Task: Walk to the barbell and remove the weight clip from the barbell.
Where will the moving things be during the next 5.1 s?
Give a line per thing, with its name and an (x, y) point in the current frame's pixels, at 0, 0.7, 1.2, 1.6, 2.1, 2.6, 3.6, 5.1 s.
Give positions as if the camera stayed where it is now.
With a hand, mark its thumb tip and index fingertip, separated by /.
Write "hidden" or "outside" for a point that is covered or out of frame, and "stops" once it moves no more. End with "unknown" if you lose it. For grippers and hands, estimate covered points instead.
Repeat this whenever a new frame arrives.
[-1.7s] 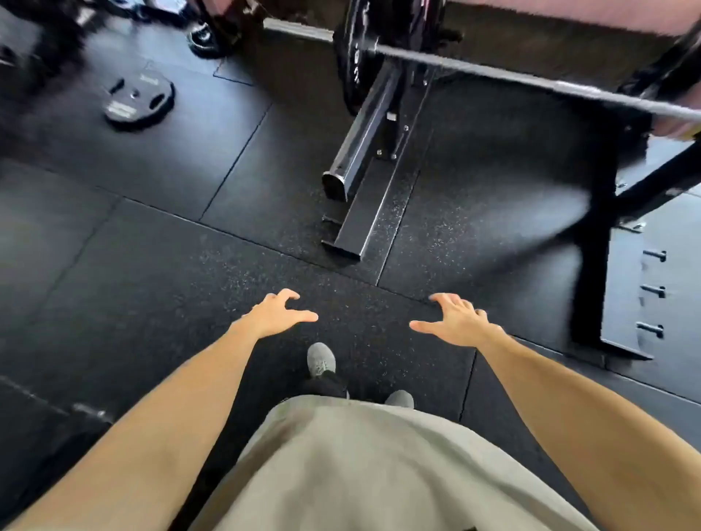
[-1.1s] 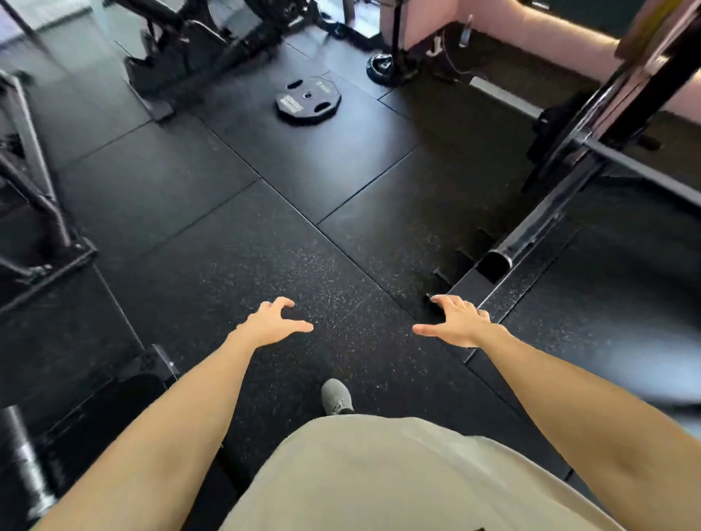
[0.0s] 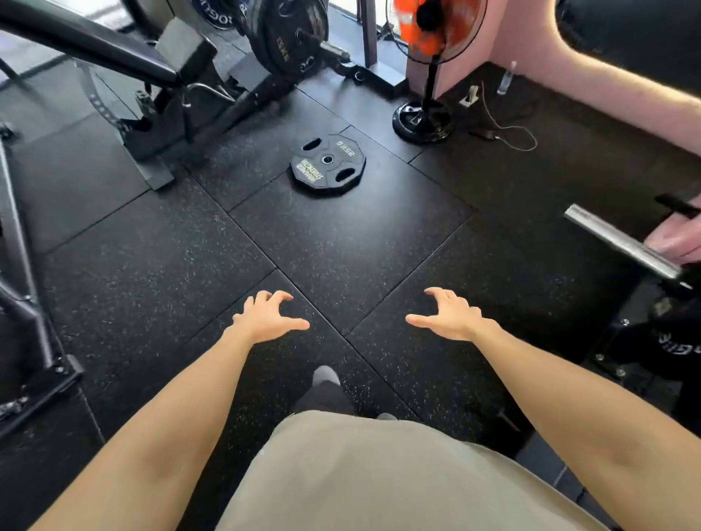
left hand: (308, 316)/(291, 293) (309, 134)/(304, 124) (353, 65)/(351, 64) (396, 40)/(404, 40) (438, 41)/(458, 52) (485, 70)/(512, 79) outside (694, 271)/(684, 276)
right hand: (406, 312)/(425, 288) (375, 145)/(398, 141) (401, 80)/(422, 83) (434, 66)/(458, 77) (435, 77)/(456, 100) (444, 109)/(458, 140) outside (670, 290)/(661, 288)

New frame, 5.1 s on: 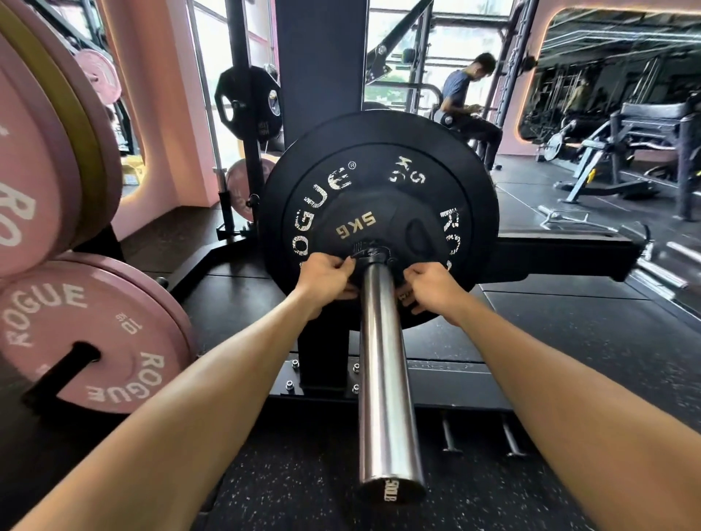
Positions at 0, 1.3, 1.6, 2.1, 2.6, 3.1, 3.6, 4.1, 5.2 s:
black barbell collar clip: (375, 263) (373, 259) (375, 261) (377, 262) (383, 271) (393, 364) outside (571, 407) (559, 220)
left hand: (351, 262)/(355, 273) (362, 242)/(377, 263) (378, 228)/(388, 264) (383, 240)/(376, 263) (374, 253)/(376, 279) (382, 342)/(386, 367) (383, 512)/outside (683, 415)/(556, 389) (554, 234)/(535, 213)
right hand: (406, 272)/(398, 285) (374, 232)/(395, 268) (382, 229)/(402, 247) (389, 241)/(397, 269) (410, 260)/(411, 296) (438, 355)/(435, 403) outside (650, 351)/(656, 392) (590, 218)/(591, 220)

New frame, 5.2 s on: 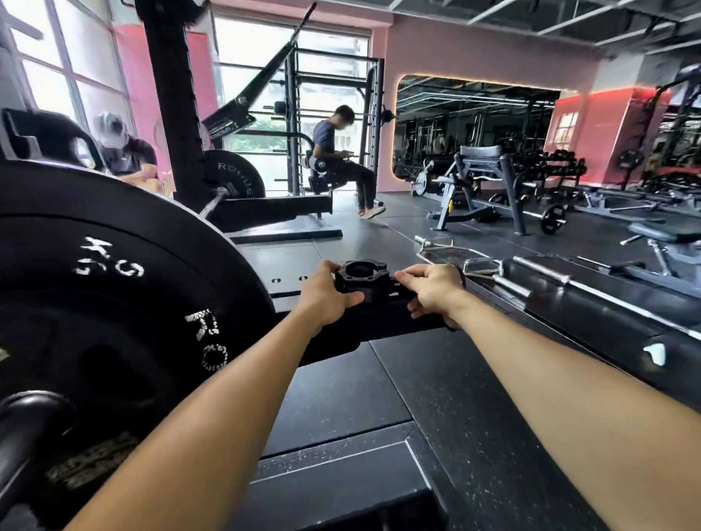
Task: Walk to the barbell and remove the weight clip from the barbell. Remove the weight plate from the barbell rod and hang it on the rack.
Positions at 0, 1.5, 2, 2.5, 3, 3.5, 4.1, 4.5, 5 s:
black 5 kg Hammer Strength plate: (38, 400) (38, 400) (46, 402) (70, 391) (90, 383) (74, 406) outside hidden hidden
left hand: (361, 298)/(341, 273) (121, 440)/(106, 375) outside outside outside outside unknown
right hand: (394, 275)/(396, 276) (234, 412)/(285, 356) (38, 361)/(103, 292) (73, 349)/(120, 293) (136, 364)/(147, 355) (125, 391)/(133, 386) outside unknown

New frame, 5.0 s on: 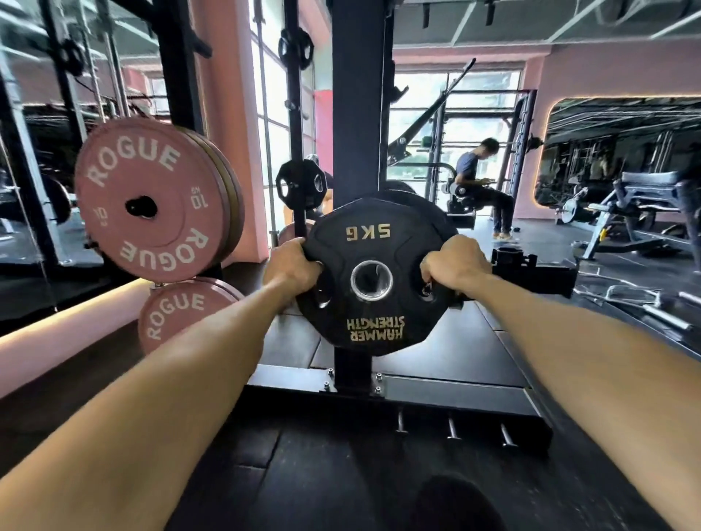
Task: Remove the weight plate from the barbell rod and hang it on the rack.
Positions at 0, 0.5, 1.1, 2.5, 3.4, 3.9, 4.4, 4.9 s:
black 5 kg Hammer Strength plate: (372, 278) outside outside outside outside outside outside outside
left hand: (319, 264)/(319, 257) outside outside outside outside outside outside outside
right hand: (428, 279)/(437, 276) outside outside outside outside outside outside outside

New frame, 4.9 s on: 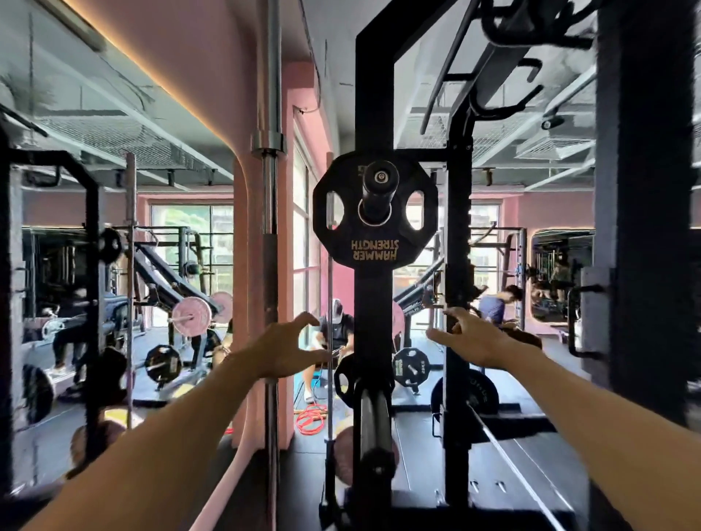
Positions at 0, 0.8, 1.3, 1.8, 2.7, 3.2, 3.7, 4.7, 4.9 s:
left hand: (333, 354)/(319, 326) (550, 381)/(478, 328) outside unknown
right hand: (427, 335)/(446, 314) (658, 368)/(641, 318) outside outside outside outside outside outside outside

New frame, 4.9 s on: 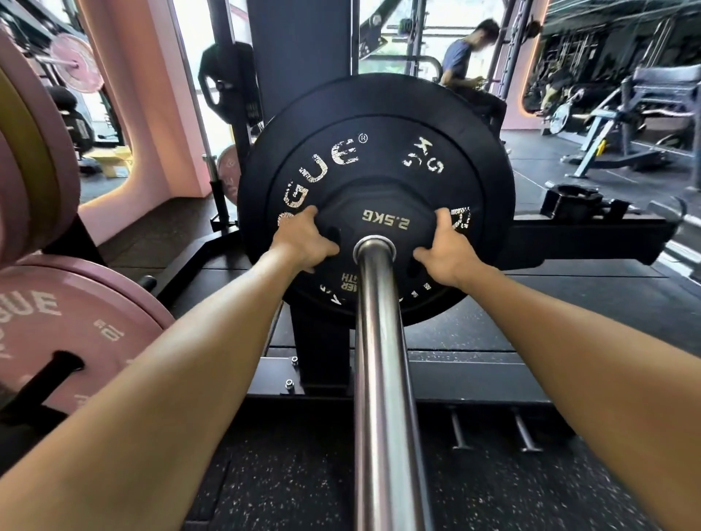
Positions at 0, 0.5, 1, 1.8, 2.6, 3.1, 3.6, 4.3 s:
black 2.5 kg Hammer Strength plate: (375, 249) (379, 301) (391, 473) hidden hidden hidden hidden hidden
left hand: (334, 249)/(324, 217) (313, 290)/(324, 279) (286, 463)/(302, 431) unknown
right hand: (419, 250)/(431, 220) (445, 302)/(439, 293) (508, 457)/(488, 446) outside unknown

